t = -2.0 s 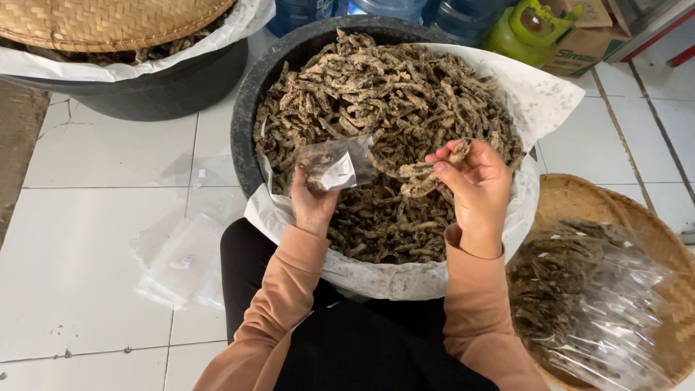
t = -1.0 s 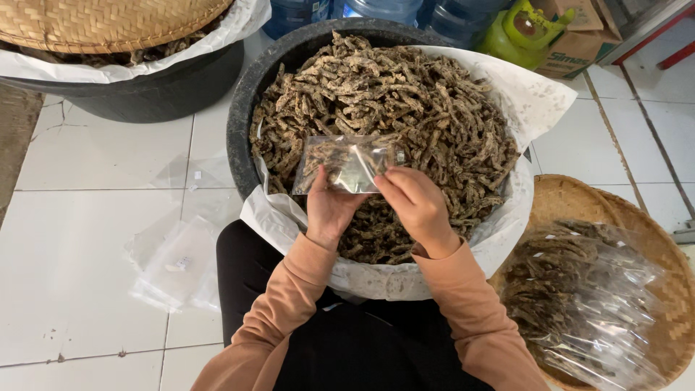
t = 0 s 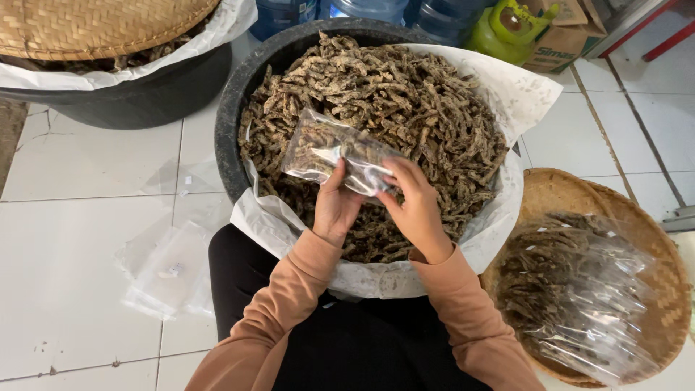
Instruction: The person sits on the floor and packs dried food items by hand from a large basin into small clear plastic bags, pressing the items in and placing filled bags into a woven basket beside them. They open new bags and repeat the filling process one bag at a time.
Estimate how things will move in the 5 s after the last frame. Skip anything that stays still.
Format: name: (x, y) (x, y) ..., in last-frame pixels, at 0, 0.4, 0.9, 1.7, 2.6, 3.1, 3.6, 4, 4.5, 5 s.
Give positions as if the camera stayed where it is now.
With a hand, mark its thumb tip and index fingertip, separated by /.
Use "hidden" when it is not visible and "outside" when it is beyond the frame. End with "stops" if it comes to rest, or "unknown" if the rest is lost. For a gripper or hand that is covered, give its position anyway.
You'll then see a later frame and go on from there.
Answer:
clear plastic bag: (341, 155) (387, 152) (578, 226) (578, 224) hidden hidden hidden hidden hidden hidden
clear plastic bag: hidden hidden hidden hidden (291, 311) (333, 347) (339, 279) (344, 225) (350, 163) (286, 152)
left hand: (337, 162)/(349, 155) (406, 171)/(417, 170) (188, 216)/(154, 211) (206, 246)/(201, 245) (302, 277)/(314, 246) (294, 321)/(321, 303) (414, 341)/(428, 338) (339, 202)/(323, 198) (368, 234)/(336, 169) (371, 271)/(330, 215)
right hand: (375, 197)/(378, 170) (411, 204)/(421, 165) (590, 229)/(603, 207) (559, 260)/(569, 249) (325, 173)/(315, 164) (378, 302)/(345, 291) (341, 289)/(330, 288) (480, 212)/(482, 206) (380, 192)/(368, 172) (335, 239)/(322, 187)

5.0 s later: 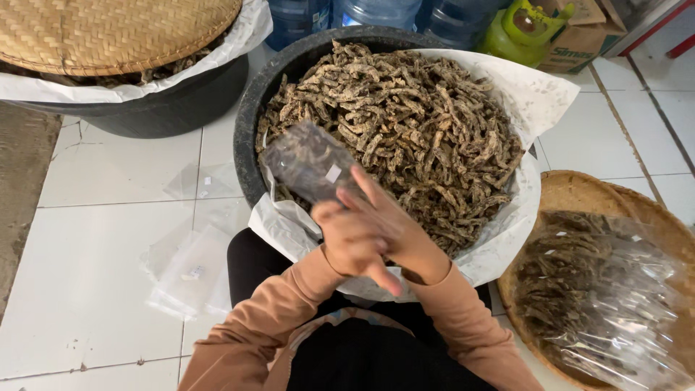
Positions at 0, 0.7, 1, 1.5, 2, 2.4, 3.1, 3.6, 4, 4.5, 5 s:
clear plastic bag: (312, 165) (359, 161) (340, 156) (360, 176) (366, 180) (365, 177) (362, 173) (347, 175) (350, 175) (351, 176) (368, 178)
handful of dried food sticks: hidden hidden hidden (438, 191) (395, 169) (386, 169) (389, 175) hidden hidden hidden hidden
handful of dried food sticks: hidden hidden hidden hidden hidden hidden hidden hidden hidden (389, 203) (425, 135)
left hand: (392, 275)/(354, 223) (337, 133)/(322, 109) (292, 142)/(317, 140) (307, 167)/(342, 162) (321, 178)/(361, 168) (315, 182)/(350, 173) (306, 177)/(345, 166) (283, 174)/(323, 159) (288, 173)/(323, 158) (292, 177)/(324, 164) (312, 179)/(351, 169)
right hand: (356, 244)/(344, 196) (375, 217)/(361, 187) (392, 254)/(379, 200) (432, 197)/(429, 189) (397, 169)/(387, 149) (397, 163)/(387, 149) (398, 180)/(397, 159) (407, 189)/(399, 179) (388, 239)/(370, 215) (398, 204)/(394, 193) (416, 161)/(417, 145)

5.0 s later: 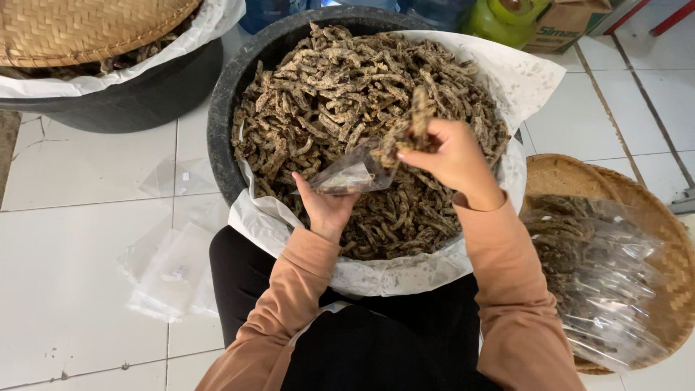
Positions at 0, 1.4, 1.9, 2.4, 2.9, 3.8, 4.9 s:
clear plastic bag: (353, 171) (346, 169) (340, 170) (309, 162) (303, 158) (312, 162) (322, 159)
left hand: (294, 175)/(335, 161) (300, 161)/(317, 147) (288, 151)/(311, 134) (272, 161)/(287, 145) (264, 159)/(281, 143) (286, 160)/(304, 149) (298, 160)/(316, 150)
right hand: (400, 156)/(401, 139) (373, 195)/(370, 190) (380, 203)/(368, 200) (369, 177)/(366, 163) (360, 177)/(363, 164) (348, 173)/(329, 161) (363, 158)/(364, 148)

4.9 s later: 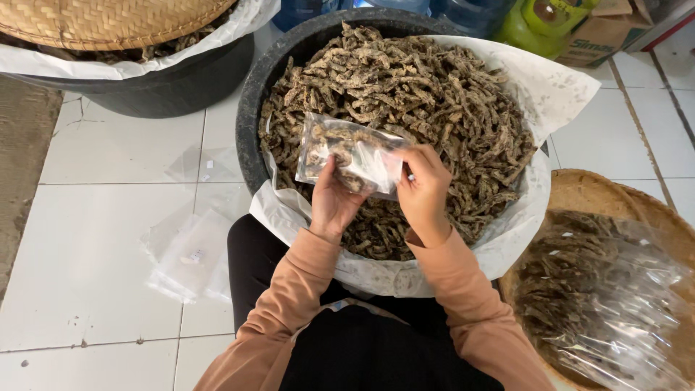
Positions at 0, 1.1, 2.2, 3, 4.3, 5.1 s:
clear plastic bag: (352, 155) (611, 239) (613, 246) hidden hidden hidden
clear plastic bag: hidden hidden (367, 200) (357, 120) (429, 184) (376, 130)
left hand: (323, 156)/(341, 148) (170, 182)/(156, 186) (365, 221)/(355, 218) (365, 173)/(358, 177) (455, 216)/(419, 165) (345, 111)/(345, 114)
right hand: (389, 158)/(392, 149) (579, 239)/(583, 213) (418, 177)/(429, 153) (385, 241)/(376, 220) (417, 208)/(406, 179) (439, 254)/(430, 203)

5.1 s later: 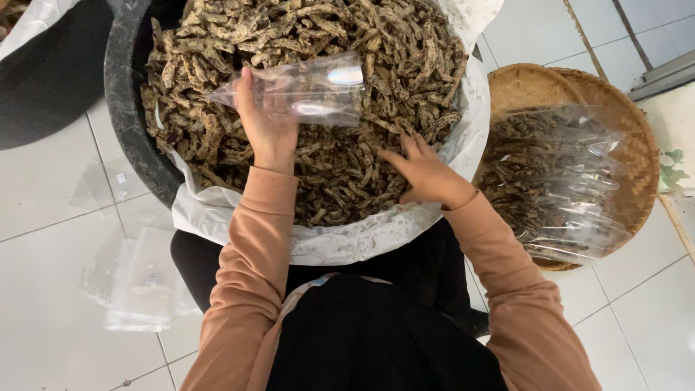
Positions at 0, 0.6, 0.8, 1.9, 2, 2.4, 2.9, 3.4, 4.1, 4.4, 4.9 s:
clear plastic bag: (295, 90) (319, 114) (321, 114) (313, 112) (304, 110) (306, 109) (304, 104) (302, 120) (298, 108) (313, 111) (297, 105)
handful of dried food sticks: hidden hidden (389, 153) (345, 63) (337, 78) (372, 61) (334, 87) (310, 121) hidden hidden hidden
left hand: (252, 81)/(255, 81) (268, 112)/(288, 110) (272, 120)/(291, 119) (263, 126)/(297, 117) (260, 124)/(291, 114) (247, 127)/(283, 109) (243, 126)/(273, 100) (261, 134)/(267, 111) (238, 113)/(245, 91) (249, 104)/(254, 81) (250, 113)/(259, 93)
right hand: (397, 200)/(376, 153) (393, 201)/(372, 180) (398, 167)/(391, 159) (353, 97)/(370, 81) (345, 108)/(363, 89) (399, 69)/(413, 47) (345, 105)/(339, 70) (348, 130)/(344, 115) (337, 129)/(339, 115) (327, 142)/(335, 128) (366, 132)/(354, 120)

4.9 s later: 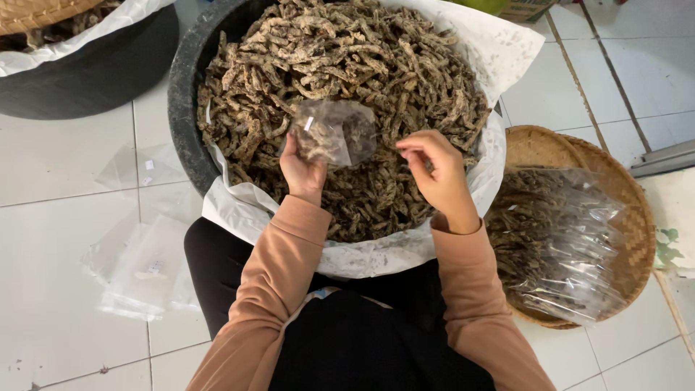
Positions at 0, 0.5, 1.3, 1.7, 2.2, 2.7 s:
clear plastic bag: (333, 133) (333, 132) (316, 116) (337, 127) (314, 107) (328, 112)
left hand: (292, 133)/(302, 118) (293, 124)/(305, 113) (285, 121)/(308, 112) (285, 115)/(291, 95) (263, 125)/(271, 116) (283, 130)/(291, 124)
right hand: (396, 165)/(387, 153) (405, 175)/(419, 166) (347, 159)/(346, 111) (343, 141)/(326, 117) (375, 224)/(329, 216) (377, 183)/(374, 173)

